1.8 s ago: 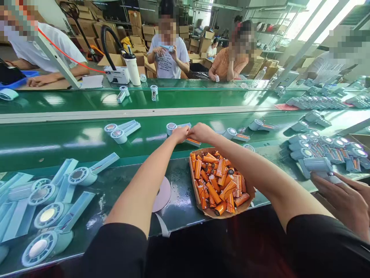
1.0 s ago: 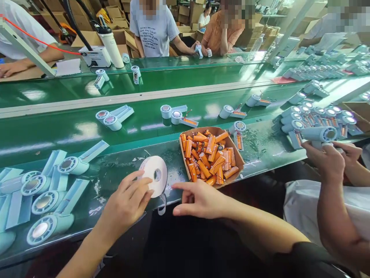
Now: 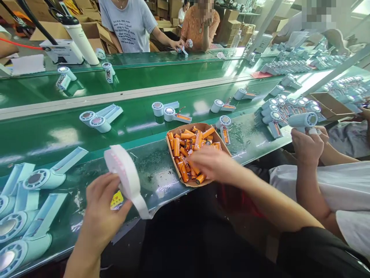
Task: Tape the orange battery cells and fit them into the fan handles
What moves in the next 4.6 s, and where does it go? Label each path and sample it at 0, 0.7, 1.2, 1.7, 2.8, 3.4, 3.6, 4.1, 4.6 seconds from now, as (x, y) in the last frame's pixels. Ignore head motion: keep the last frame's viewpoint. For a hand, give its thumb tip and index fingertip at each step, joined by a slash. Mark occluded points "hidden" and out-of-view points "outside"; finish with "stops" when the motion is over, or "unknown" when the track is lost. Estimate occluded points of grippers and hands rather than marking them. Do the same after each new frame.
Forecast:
white tape roll: (123, 170) (157, 177) (161, 178) (151, 183) (134, 178) (134, 178) (134, 178) (134, 178) (133, 174)
light blue fan housing: (164, 107) (164, 107) (164, 107) (164, 107) (158, 122) (164, 122) (162, 121) (184, 108) (184, 108)
orange battery cell: hidden (188, 156) (186, 168) (257, 116) (179, 110) (168, 119) (165, 121) (191, 105) (191, 105)
left hand: (127, 191)/(125, 175) (151, 193)/(158, 181) (148, 194)/(167, 183) (157, 198)/(158, 187) (152, 127)/(156, 127) (163, 117)/(161, 118) (166, 118)/(163, 117) (152, 144)/(152, 144) (136, 192)/(132, 175)
right hand: (191, 172)/(183, 172) (184, 163)/(177, 148) (183, 183)/(176, 162) (245, 121)/(244, 117) (174, 111)/(176, 101) (166, 125)/(162, 118) (163, 128)/(161, 124) (196, 139)/(194, 142) (163, 210)/(159, 192)

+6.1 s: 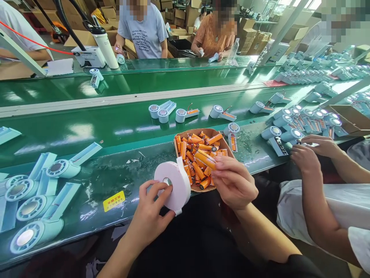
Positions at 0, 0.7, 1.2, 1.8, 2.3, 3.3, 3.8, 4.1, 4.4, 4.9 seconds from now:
white tape roll: (172, 185) (170, 181) (143, 174) (139, 175) (139, 175) (139, 175) (137, 172) (146, 168) (130, 168) (143, 177)
light blue fan housing: (166, 113) (166, 113) (166, 113) (181, 105) (148, 130) (150, 130) (150, 126) stops
orange battery cell: (206, 160) (199, 178) (269, 145) (261, 151) (171, 116) (149, 127) (158, 123) stops
left hand: (166, 202)/(173, 189) (162, 193)/(176, 186) (153, 192)/(153, 177) (180, 121)/(180, 115) (143, 134)/(146, 136) (158, 123)/(157, 124) (136, 190)/(139, 175) (143, 183)/(143, 171) (140, 183)/(134, 172) (139, 194)/(143, 183)
right hand: (213, 172)/(212, 177) (195, 187)/(193, 178) (264, 150)/(267, 145) (258, 159)/(266, 150) (177, 124)/(178, 116) (156, 135)/(156, 132) (192, 154)/(189, 157) (162, 208)/(158, 201) (191, 167)/(183, 165) (216, 142)/(209, 142)

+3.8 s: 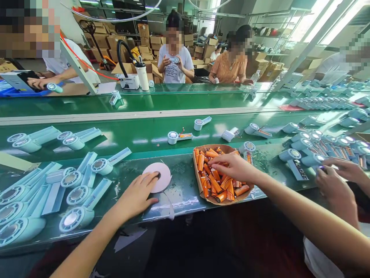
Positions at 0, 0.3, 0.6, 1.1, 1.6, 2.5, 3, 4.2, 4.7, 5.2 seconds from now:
white tape roll: (157, 177) (169, 172) (156, 171) (166, 180) (183, 190) (185, 191) (186, 190) (157, 179) stops
light blue fan housing: (201, 123) (201, 123) (201, 123) (201, 123) (201, 123) (201, 123) (201, 123) (201, 123) (236, 113) (175, 139)
orange battery cell: hidden hidden hidden (228, 155) (229, 169) (227, 182) (215, 185) (279, 173) (253, 151) (230, 133)
left hand: (155, 194)/(159, 179) (166, 185)/(169, 174) (163, 185)/(159, 174) (161, 195)/(166, 185) (172, 200)/(186, 194) (176, 203)/(188, 196) (176, 203)/(193, 193) (182, 161)/(183, 154) (232, 123)/(234, 120) (165, 146)/(169, 147)
right hand: (212, 165)/(208, 167) (185, 209)/(179, 204) (210, 177)/(202, 174) (233, 157)/(226, 156) (228, 178)/(220, 165) (224, 191)/(219, 175) (212, 195)/(213, 184) (276, 177)/(289, 176) unknown

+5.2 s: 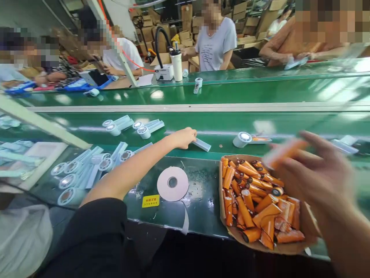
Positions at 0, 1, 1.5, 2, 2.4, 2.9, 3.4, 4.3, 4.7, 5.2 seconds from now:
white tape roll: (173, 183) (173, 183) (172, 184) (175, 186) (178, 189) (189, 199) (206, 218) (212, 222) (179, 188) (178, 189)
light blue fan housing: (198, 143) (200, 145) (203, 138) (242, 142) stops
orange battery cell: (286, 153) (201, 145) (221, 145) (252, 146) stops
orange battery cell: hidden hidden hidden hidden hidden (286, 193) (243, 215) (264, 227) (323, 222) (265, 232)
left hand: (186, 147)/(191, 149) (204, 139)/(205, 138) (166, 213)/(176, 192) (165, 202)/(173, 193) (175, 209)/(178, 197) (181, 216)/(191, 207) (194, 229)/(208, 226) (225, 251)/(217, 230) (181, 208)/(184, 191) (192, 142)/(191, 135)
right hand: (274, 161)/(286, 135) (198, 154)/(202, 149) (209, 143)/(207, 145) (185, 255)/(188, 237) (224, 215)/(226, 211) (293, 199)/(288, 184) (248, 228)/(252, 230) (257, 232)/(257, 213) (343, 234)/outside (272, 240)/(277, 218)

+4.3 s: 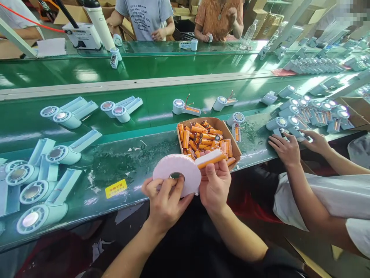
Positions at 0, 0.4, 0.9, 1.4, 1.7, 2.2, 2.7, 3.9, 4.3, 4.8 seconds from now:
white tape roll: (177, 175) (144, 165) (143, 166) (143, 166) (143, 166) (143, 166) (143, 166) (143, 166) (146, 165) (137, 151)
light blue fan housing: (126, 110) (126, 110) (126, 110) (146, 114) (151, 113) (154, 114) (156, 115) (163, 107) (178, 104) (209, 100)
orange battery cell: (210, 158) (236, 139) (210, 161) (217, 146) (169, 107) (165, 113) (162, 116) hidden hidden hidden
left hand: (191, 190)/(182, 179) (151, 182)/(150, 167) (146, 118)/(144, 112) (143, 118)/(150, 119) (148, 118)/(150, 121) (155, 110)/(156, 112) (158, 108)/(160, 110) (160, 125)/(162, 120) (140, 182)/(148, 170) (138, 167)/(143, 156)
right hand: (206, 162)/(206, 153) (243, 139)/(254, 122) (214, 162)/(217, 150) (216, 146)/(228, 143) (167, 108)/(170, 101) (164, 117)/(160, 115) (163, 121)/(160, 117) (170, 116)/(167, 115) (186, 110)/(180, 109) (181, 111)/(182, 110)

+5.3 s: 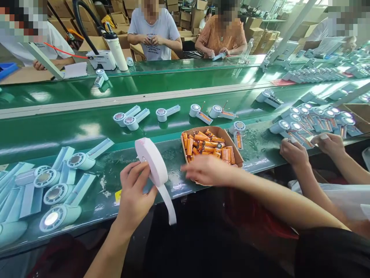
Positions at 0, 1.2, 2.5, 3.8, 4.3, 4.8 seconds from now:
white tape roll: (151, 161) (170, 172) (157, 166) (157, 166) (149, 165) (146, 157)
light blue fan housing: (166, 113) (166, 113) (185, 108) (189, 111) (203, 108) (203, 108)
orange battery cell: hidden (196, 162) (255, 144) (191, 114) (199, 113) (211, 111)
left hand: (153, 177)/(157, 166) (162, 185)/(175, 175) (188, 114)/(185, 112) (190, 111)/(191, 111) (147, 182)/(151, 170) (157, 176)/(155, 163)
right hand: (187, 179)/(179, 176) (193, 170)/(186, 162) (255, 148)/(264, 135) (191, 123)/(191, 122) (193, 119)/(191, 118) (183, 247)/(184, 241)

